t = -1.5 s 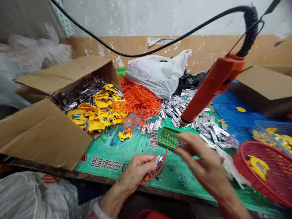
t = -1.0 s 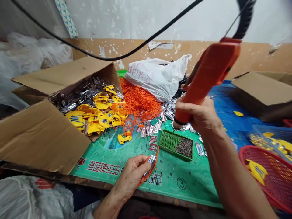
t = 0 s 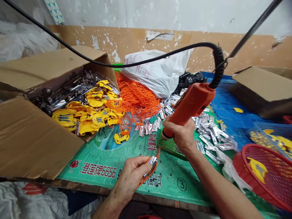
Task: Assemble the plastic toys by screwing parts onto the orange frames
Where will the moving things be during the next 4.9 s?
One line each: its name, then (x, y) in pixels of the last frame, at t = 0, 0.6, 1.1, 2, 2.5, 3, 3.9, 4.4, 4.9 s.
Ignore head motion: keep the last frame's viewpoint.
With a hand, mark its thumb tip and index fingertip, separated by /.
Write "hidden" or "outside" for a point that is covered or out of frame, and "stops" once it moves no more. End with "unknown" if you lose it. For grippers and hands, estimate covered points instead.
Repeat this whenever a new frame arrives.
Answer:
orange electric screwdriver: (189, 108) (187, 109) (223, 116) (218, 119) (217, 118) (217, 118) (219, 125) (217, 125) (218, 127)
orange plastic toy frame: (152, 167) (154, 166) (154, 167) (155, 168) (155, 167) (155, 166) (156, 163) stops
left hand: (155, 163)/(158, 169) (158, 164)/(160, 168) (159, 163)/(162, 167) (160, 164)/(155, 172) (160, 165)/(157, 171) (160, 164)/(156, 170) (158, 164)/(159, 172) (159, 162)/(155, 173) (159, 163)/(155, 174)
right hand: (163, 122)/(167, 122) (161, 123)/(166, 125) (176, 137)/(183, 110) (159, 149)/(170, 155) (158, 149)/(167, 153) (159, 149)/(166, 151) (165, 147)/(172, 150) (164, 147)/(172, 149) unknown

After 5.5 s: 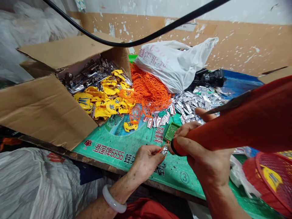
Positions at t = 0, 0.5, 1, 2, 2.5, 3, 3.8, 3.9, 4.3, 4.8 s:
orange electric screwdriver: (242, 122) (246, 124) (249, 124) (232, 105) (226, 107) (221, 107) (247, 113) (244, 118) (242, 120) (238, 118)
orange plastic toy frame: (162, 153) (161, 156) (160, 159) (153, 153) (156, 155) (157, 156) (159, 153) stops
left hand: (167, 154)/(162, 162) (166, 154)/(163, 161) (166, 155)/(166, 161) (157, 146)/(158, 146) (158, 151)/(157, 149) (160, 152)/(160, 150) (163, 148)/(163, 151) (163, 147)/(162, 150) stops
right hand: (177, 137)/(187, 136) (178, 137)/(196, 115) (177, 137)/(186, 127) (183, 119)/(189, 120) (180, 118)/(186, 120) (179, 119)/(183, 120) (199, 122)/(213, 105) (199, 128)/(217, 102) (188, 137)/(202, 108) (179, 136)/(193, 109)

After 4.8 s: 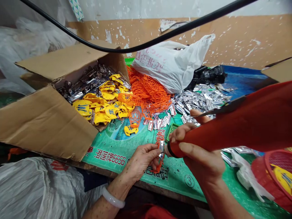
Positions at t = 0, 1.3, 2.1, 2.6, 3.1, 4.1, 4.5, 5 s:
orange electric screwdriver: hidden hidden hidden (287, 111) (246, 89) stops
orange plastic toy frame: (159, 155) (160, 161) (148, 148) (140, 144) (147, 158) (142, 158) (126, 155) (128, 151)
silver toy side panel: hidden hidden hidden hidden hidden (111, 122) (119, 120) (142, 149)
left hand: (164, 150)/(163, 153) (165, 152)/(164, 156) (142, 145)/(137, 140) (138, 145)/(138, 140) (136, 144)/(152, 146) (128, 144)/(139, 148) (120, 143)/(126, 139) (124, 144)/(123, 134)
right hand: (179, 142)/(191, 112) (165, 153)/(173, 157) (212, 132)/(228, 110) (206, 118)/(217, 117) (162, 123)/(162, 115) (111, 122)/(115, 126) (120, 124)/(125, 125) (143, 150)/(147, 150)

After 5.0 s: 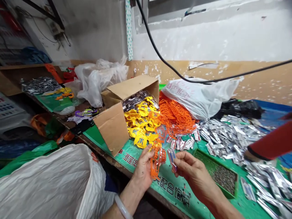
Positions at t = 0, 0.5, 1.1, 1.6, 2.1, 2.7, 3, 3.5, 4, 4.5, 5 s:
orange plastic toy frame: (156, 159) (161, 159) (163, 157) (167, 162) (170, 160) (178, 162) (179, 163) (186, 175) (187, 176) (187, 177) (188, 179)
silver toy side panel: (172, 159) (167, 163) (169, 161) (171, 162) (172, 167) (177, 168) (179, 174) (188, 191) (188, 192) stops
left hand: (155, 152)/(153, 144) (160, 153)/(150, 142) (166, 163)/(155, 142) (169, 165)/(158, 145) (166, 168)/(162, 147) (176, 172)/(179, 172) (177, 175)/(180, 172) (177, 185)/(185, 184) (177, 185)/(184, 185) (180, 188)/(184, 187) (179, 189)/(185, 190)
right hand: (174, 159)/(175, 162) (169, 163)/(169, 166) (171, 163)/(173, 168) (175, 163)/(176, 170) (176, 167)/(180, 168) (184, 176)/(184, 171) (188, 178)/(186, 175) (199, 196)/(196, 191) (197, 197)/(195, 193) (198, 199)/(196, 195) (198, 201)/(198, 198)

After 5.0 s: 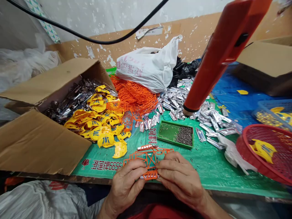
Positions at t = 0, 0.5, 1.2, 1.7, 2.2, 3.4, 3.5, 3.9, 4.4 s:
orange electric screwdriver: (220, 55) (220, 55) (220, 55) (220, 55) (220, 55) (220, 55) (208, 58) (185, 86) (186, 98)
orange plastic toy frame: (149, 161) (150, 161) (151, 158) (151, 158) (150, 156) (143, 162) (144, 161) (149, 158) (151, 158)
silver toy side panel: (149, 176) (151, 177) hidden hidden (153, 166) (142, 157) (142, 158) (147, 157) (149, 158)
left hand: (143, 176)/(148, 172) (145, 175)/(151, 173) (144, 176)/(150, 173) (144, 174)/(149, 173) (147, 166)/(153, 169) (143, 158)/(142, 161) (144, 157)/(144, 161) (151, 156)/(150, 161) (153, 155)/(152, 159)
right hand: (159, 177)/(157, 175) (161, 173)/(156, 170) (163, 169)/(156, 167) (162, 170)/(156, 167) (157, 167)/(155, 167) unknown

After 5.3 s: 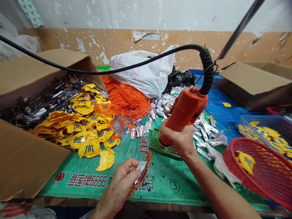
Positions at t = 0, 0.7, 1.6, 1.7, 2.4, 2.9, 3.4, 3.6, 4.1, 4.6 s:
orange electric screwdriver: (184, 114) (201, 118) (182, 136) (183, 137) (196, 146) (214, 107) (192, 115) (190, 116) (187, 117) hidden
orange plastic toy frame: (143, 171) (145, 169) (144, 176) (144, 176) (146, 178) (137, 165) (143, 165) (144, 164) (145, 164) (145, 166)
silver toy side panel: (141, 171) (144, 168) (144, 168) (144, 168) (146, 170) (134, 163) (141, 162) (141, 162) (143, 163) (145, 164)
left hand: (144, 169)/(142, 173) (145, 170)/(144, 170) (145, 170)/(144, 170) (146, 171)/(144, 170) (149, 171)/(147, 169) (137, 162)/(137, 163) (141, 166)/(141, 164) (142, 165)/(142, 164) (142, 167)/(144, 165) (144, 170)/(146, 165)
right hand: (159, 126)/(165, 127) (171, 128)/(180, 106) (147, 154)/(149, 137) (147, 154)/(149, 134) (148, 159)/(153, 134) (166, 131)/(174, 125) (162, 131)/(167, 135) (161, 132)/(166, 134) (160, 131)/(166, 126) (155, 156)/(164, 113)

